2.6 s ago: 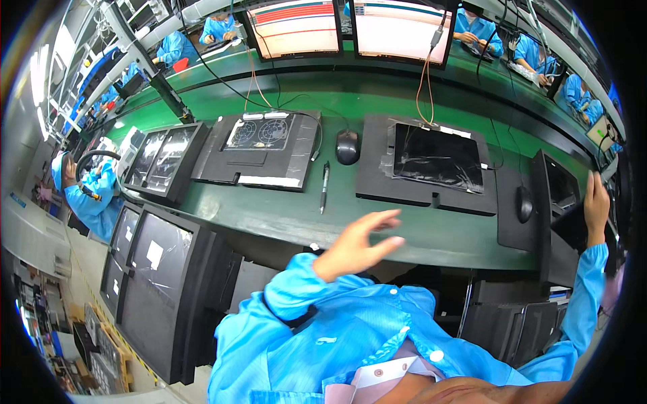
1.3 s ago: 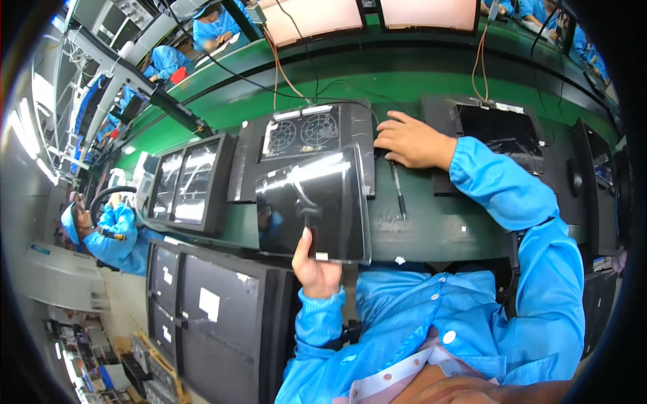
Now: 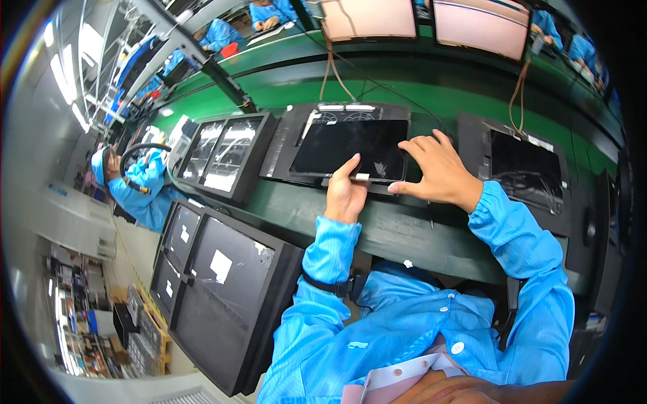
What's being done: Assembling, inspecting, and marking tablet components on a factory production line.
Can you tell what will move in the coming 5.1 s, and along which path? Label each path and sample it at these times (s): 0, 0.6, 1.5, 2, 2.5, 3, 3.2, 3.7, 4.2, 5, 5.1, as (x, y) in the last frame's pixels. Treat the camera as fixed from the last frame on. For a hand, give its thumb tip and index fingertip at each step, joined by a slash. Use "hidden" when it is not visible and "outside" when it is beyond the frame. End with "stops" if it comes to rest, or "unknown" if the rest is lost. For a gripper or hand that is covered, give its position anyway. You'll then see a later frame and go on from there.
black tablet in protective film: (351, 149) (346, 139) (351, 134) stops
black pen: (425, 198) (425, 198) (427, 176) (220, 250) (215, 236) (424, 175) (423, 176) (419, 180) (415, 184) stops
left hand: (356, 153)/(361, 147) (370, 178)/(332, 161) (377, 172)/(340, 157) (386, 159)/(368, 145) (382, 154)/(359, 147) (403, 195)/(381, 159) (393, 201)/(380, 165) (398, 195)/(393, 172) (461, 234)/(462, 233) (476, 240)/(472, 241) (475, 237)/(470, 240)
right hand: (395, 190)/(405, 144) (387, 176)/(393, 138) (421, 185)/(435, 191) (215, 260)/(225, 264) (210, 229)/(208, 213) (425, 182)/(440, 182) (472, 215)/(479, 199) (548, 307)/(551, 308) (547, 304)/(553, 297) (550, 314)/(558, 305) (550, 312)/(557, 303)

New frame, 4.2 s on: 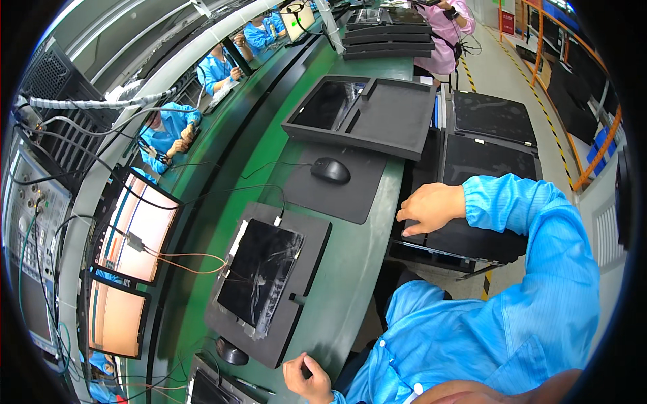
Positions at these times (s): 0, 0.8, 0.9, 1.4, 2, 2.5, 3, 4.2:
left hand: (306, 357)/(305, 356) (312, 345)/(312, 351) (309, 346)/(311, 352) (313, 346)/(287, 338) (302, 351)/(281, 345) (301, 351)/(275, 345) (304, 347)/(277, 343) (320, 330)/(291, 323)
right hand: (406, 235)/(402, 218) (419, 225)/(411, 210) (417, 226)/(409, 212) (407, 234)/(402, 216) (408, 236)/(402, 218) (409, 234)/(403, 217) (412, 233)/(405, 216) (344, 215)/(345, 213)

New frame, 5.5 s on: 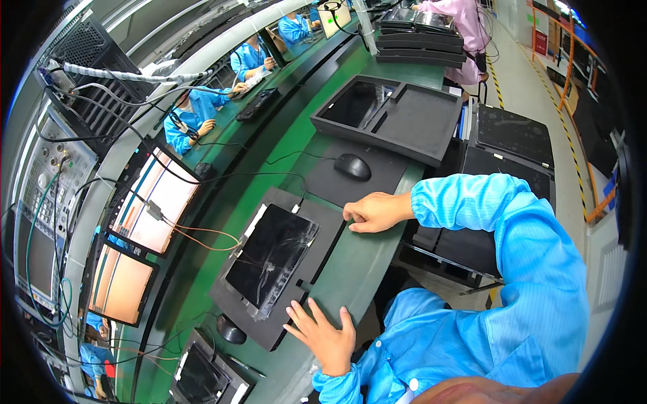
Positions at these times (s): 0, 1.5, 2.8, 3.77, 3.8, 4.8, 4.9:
left hand: (342, 313)/(310, 302) (315, 316)/(279, 311) (316, 313)/(281, 305) stops
right hand: (354, 230)/(350, 220) (362, 226)/(344, 214) (364, 223)/(347, 212) (365, 209)/(346, 201) (362, 213)/(343, 204) stops

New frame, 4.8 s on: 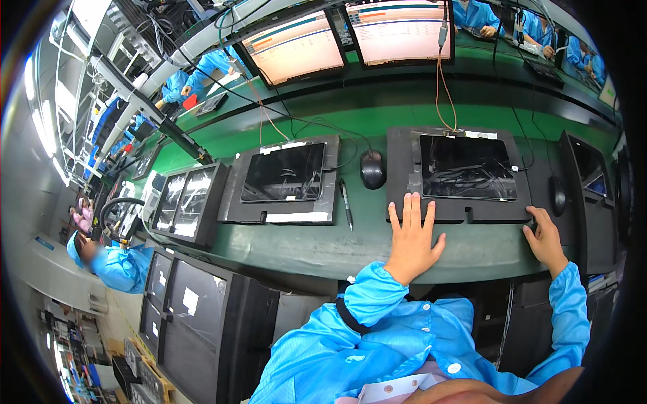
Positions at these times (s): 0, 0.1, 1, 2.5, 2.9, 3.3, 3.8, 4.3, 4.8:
black tablet in protective film: (467, 168) (467, 168) (467, 168) (218, 304) (189, 341) (184, 356) (199, 361) stops
left hand: (441, 236)/(432, 202) (442, 236)/(432, 202) (437, 235)/(429, 199) (191, 298)/(192, 278) (167, 347)/(170, 345) (164, 357)/(161, 357) (352, 286)/(349, 273) (440, 262)/(441, 257) (437, 260)/(438, 257)
right hand: (528, 231)/(529, 209) (528, 230)/(530, 208) (525, 232)/(528, 210) (538, 161)/(533, 143) unknown

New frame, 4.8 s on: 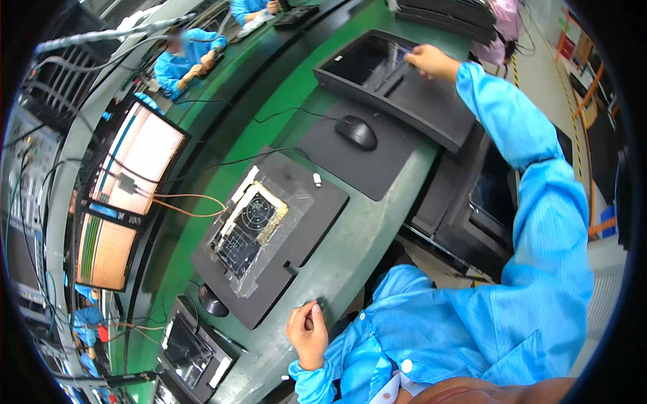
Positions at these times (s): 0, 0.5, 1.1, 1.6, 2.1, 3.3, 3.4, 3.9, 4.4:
black tablet in protective film: (495, 190) (513, 199) (328, 275) (229, 318) (230, 320) (252, 226) (260, 220) (254, 228) (250, 227)
black cable with white plug: (317, 179) (317, 179) (312, 181) (276, 258) (265, 288) (297, 155) (299, 157) hidden hidden
left hand: (316, 307)/(314, 304) (316, 307)/(316, 304) (360, 317)/(354, 291) (239, 352)/(234, 340) (242, 352)/(231, 336) (275, 228)/(291, 223) (295, 244)/(302, 244) (284, 272)/(235, 258) (227, 350)/(195, 351)
right hand: (403, 61)/(413, 68) (510, 192)/(523, 154) (332, 199)/(328, 199) (279, 278)/(274, 269) (267, 314)/(257, 306) (317, 193)/(287, 167) (319, 191)/(288, 167) (322, 195)/(291, 173) (204, 317)/(198, 309)

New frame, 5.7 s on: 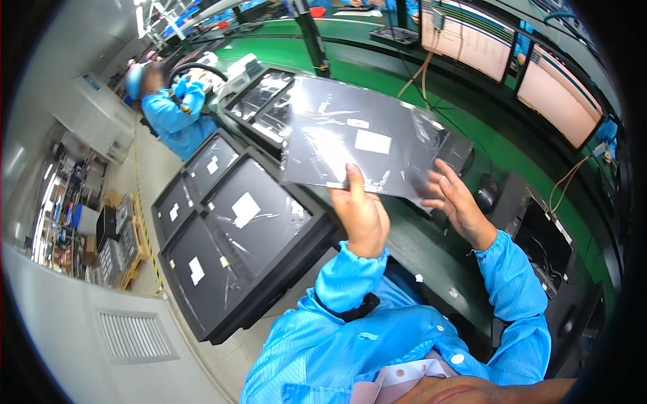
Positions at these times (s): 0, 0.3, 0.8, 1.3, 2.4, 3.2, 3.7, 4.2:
black tablet in protective film: (362, 138) (338, 116) (299, 123) stops
black tablet in protective film: hidden hidden hidden hidden (594, 316) hidden (441, 251) (386, 267)
left hand: (348, 161)/(348, 147) (368, 191)/(341, 170) (399, 224)/(397, 207) (413, 225)/(405, 195) (401, 222)/(405, 206) (472, 288)/(485, 277) (405, 249)/(413, 233) (346, 280)/(347, 270)
right hand: (439, 180)/(433, 163) (371, 134)/(363, 130) (405, 159)/(414, 146) (472, 192)/(488, 182) unknown

